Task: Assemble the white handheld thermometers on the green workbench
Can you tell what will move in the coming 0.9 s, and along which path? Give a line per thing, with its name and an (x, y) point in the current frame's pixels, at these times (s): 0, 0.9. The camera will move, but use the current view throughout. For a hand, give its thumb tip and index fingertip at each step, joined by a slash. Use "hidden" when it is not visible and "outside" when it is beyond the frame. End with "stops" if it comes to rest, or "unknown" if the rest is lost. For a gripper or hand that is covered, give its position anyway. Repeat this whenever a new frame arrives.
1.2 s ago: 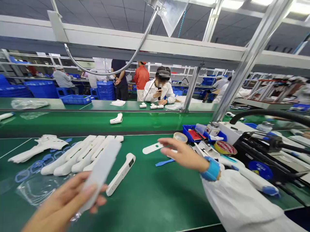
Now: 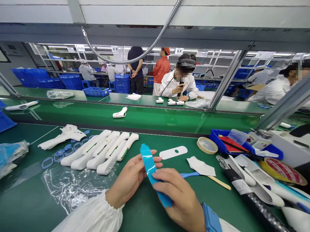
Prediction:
left hand: (150, 154)/(156, 152) (165, 174)/(162, 178)
right hand: (163, 191)/(152, 191) (167, 161)/(164, 175)

